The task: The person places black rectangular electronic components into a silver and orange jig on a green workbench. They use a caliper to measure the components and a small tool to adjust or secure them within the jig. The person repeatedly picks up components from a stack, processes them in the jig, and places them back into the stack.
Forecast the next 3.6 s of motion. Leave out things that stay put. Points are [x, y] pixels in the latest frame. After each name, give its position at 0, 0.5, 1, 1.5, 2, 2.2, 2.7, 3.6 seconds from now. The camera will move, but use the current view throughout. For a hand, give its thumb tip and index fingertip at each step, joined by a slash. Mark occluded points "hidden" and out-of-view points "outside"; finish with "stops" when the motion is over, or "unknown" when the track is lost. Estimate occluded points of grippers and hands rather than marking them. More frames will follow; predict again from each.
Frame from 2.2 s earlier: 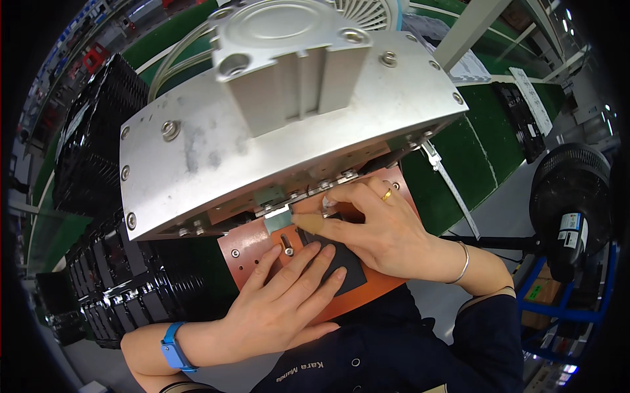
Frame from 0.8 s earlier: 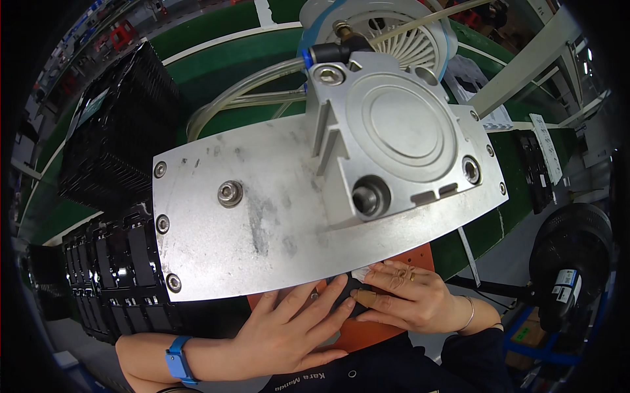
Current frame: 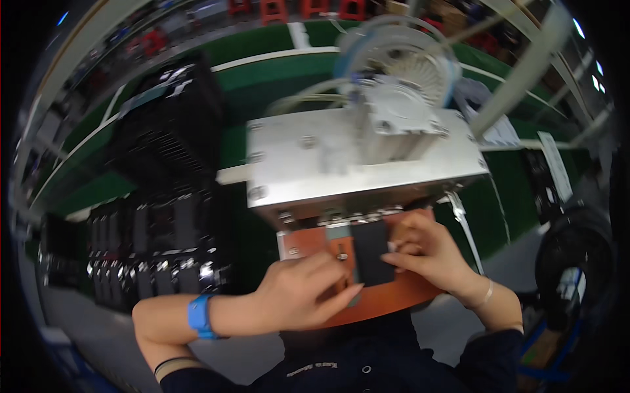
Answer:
black rectangular battery cell: [372, 253] [146, 209] [146, 223] [144, 222] stops
black rectangular battery cell: hidden hidden [154, 282] [154, 282] [153, 274] [154, 274] [160, 243] [370, 277]
left hand: [354, 290]/[348, 276] [155, 216]/[152, 200] [138, 225]/[134, 220] [150, 220]/[131, 228] [158, 286]/[143, 292] [157, 285]/[141, 293] [154, 258]/[146, 271] [353, 350]/[378, 305]
right hand: [391, 260]/[398, 240] [369, 310]/[378, 298] [335, 325]/[340, 320] [246, 301]/[231, 292] [181, 288]/[179, 282] [182, 293]/[179, 286] [222, 303]/[209, 298] [383, 266]/[373, 251]

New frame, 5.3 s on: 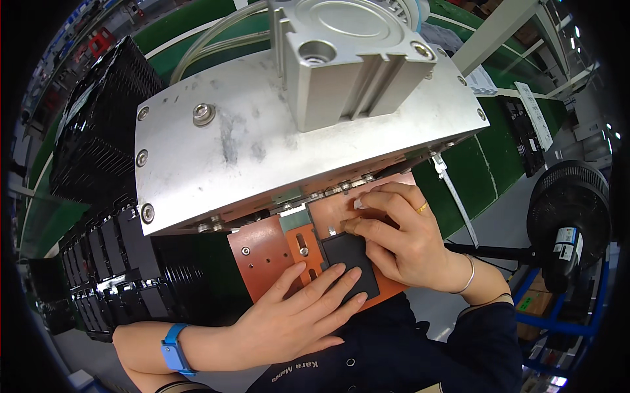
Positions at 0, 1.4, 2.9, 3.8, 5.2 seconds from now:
black rectangular battery cell: [350, 266] [344, 259] [340, 264] [316, 284] [118, 321]
black rectangular battery cell: [141, 248] [141, 248] [141, 248] [141, 248] [141, 229]
right hand: [373, 234]/[352, 226] [365, 303]/[358, 273] [361, 282]/[357, 255] [351, 276]/[359, 253] [169, 251]/[149, 241]

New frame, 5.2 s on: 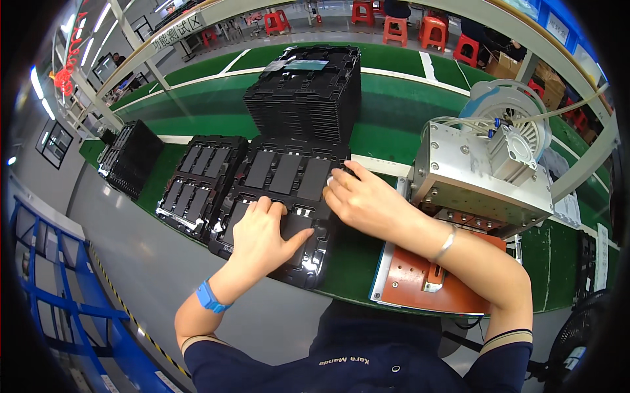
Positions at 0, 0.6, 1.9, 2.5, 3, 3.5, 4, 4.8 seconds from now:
black rectangular battery cell: [335, 179] [465, 272] [461, 267] [457, 249] [451, 266] [449, 271] [460, 250] [336, 237]
black rectangular battery cell: [296, 236] [302, 211] [337, 178] stops
left hand: [303, 230]/[281, 216] [309, 189]/[283, 202] [403, 335]/[436, 301] [409, 324]/[435, 288] [412, 327]/[434, 295] [409, 329]/[432, 297] [416, 317]/[445, 283] [273, 220]/[265, 193]
right hand: [342, 205]/[333, 189] [472, 289]/[471, 276] [457, 280]/[463, 258] [445, 296]/[454, 270] [446, 298]/[454, 275] [446, 296]/[454, 274] [467, 283]/[471, 251] [380, 244]/[370, 219]

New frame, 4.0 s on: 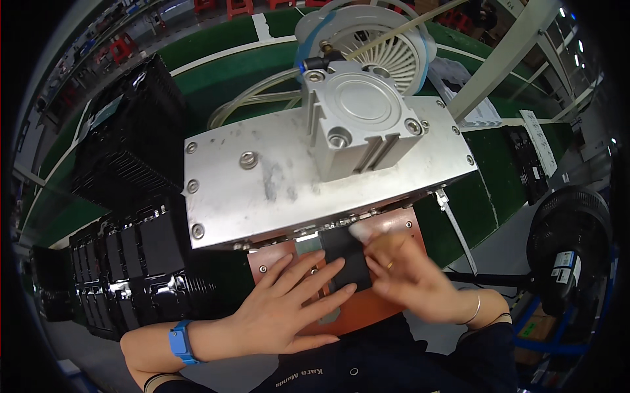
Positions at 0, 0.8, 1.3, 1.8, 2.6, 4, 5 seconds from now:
black rectangular battery cell: [345, 257] [210, 293] [156, 300] hidden hidden hidden hidden
black rectangular battery cell: [159, 244] [159, 244] [172, 242] [362, 270] [351, 281] [346, 268] [341, 277]
left hand: [335, 339]/[349, 291] [143, 314]/[121, 292] [160, 321]/[150, 303] [173, 342]/[145, 306] [336, 343]/[350, 305] [334, 343]/[347, 296] [337, 344]/[343, 295]
right hand: [376, 287]/[363, 248] [239, 297]/[207, 282] [191, 252]/[171, 240] [386, 281]/[369, 268] [360, 264]/[343, 245] [364, 308]/[361, 278] [361, 300]/[360, 275]

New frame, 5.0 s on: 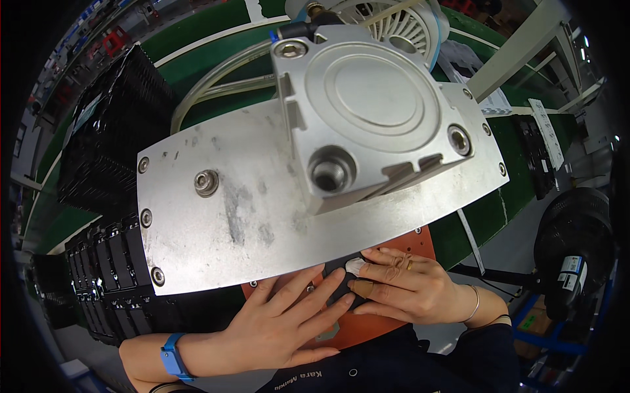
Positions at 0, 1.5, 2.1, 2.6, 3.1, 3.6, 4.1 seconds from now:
black rectangular battery cell: [105, 264] [105, 264] [105, 264] [86, 250] [67, 271] [73, 267] [73, 267]
black rectangular battery cell: hidden [130, 322] [130, 322] [105, 319] [83, 318] [86, 313] [86, 313]
black rectangular battery cell: hidden [150, 314] [150, 314] [126, 317] [93, 314] stops
black rectangular battery cell: [341, 280] [181, 300] [179, 296] [159, 298] [108, 303] stops
black plastic six-slot tray: [138, 291] [138, 291] [138, 291] [117, 286] [87, 289] [92, 277] [84, 289]
left hand: [336, 355]/[342, 304] [162, 315]/[147, 296] [126, 320]/[119, 314] [97, 318]/[90, 299] [78, 315]/[76, 306] [83, 301]/[83, 298] [71, 288]/[62, 284]
right hand: [362, 310]/[361, 285] [371, 293]/[380, 277] [366, 304]/[374, 297] [369, 298]/[376, 294] [362, 298]/[370, 294] [361, 296]/[370, 294] [347, 320]/[349, 312]

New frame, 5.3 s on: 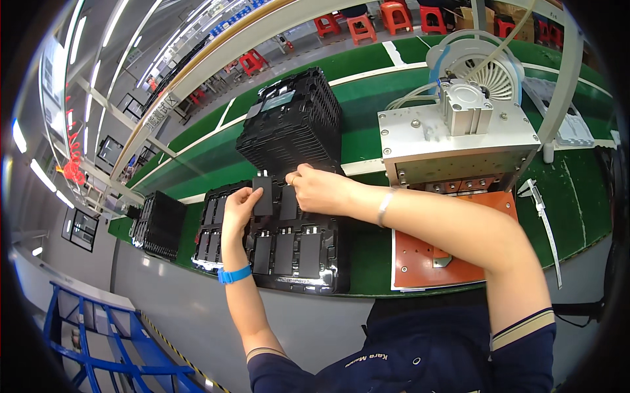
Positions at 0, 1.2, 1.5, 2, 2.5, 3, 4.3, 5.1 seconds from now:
black rectangular battery cell: [263, 196] [458, 274] [457, 270] [457, 269] [456, 272] [452, 268] [446, 273] [472, 238]
left hand: [261, 187]/[261, 197] [428, 326]/[456, 288] [429, 323]/[455, 285] [430, 320]/[455, 284] [429, 319]/[456, 284] [426, 322]/[452, 284] [433, 309]/[446, 267] [439, 251]/[437, 239]
right hand: [312, 197]/[315, 190] [467, 242]/[458, 225] [467, 236]/[458, 218] [469, 233]/[466, 220] [465, 244]/[456, 229] [467, 261]/[465, 236] [461, 269]/[464, 247] [476, 238]/[490, 228]

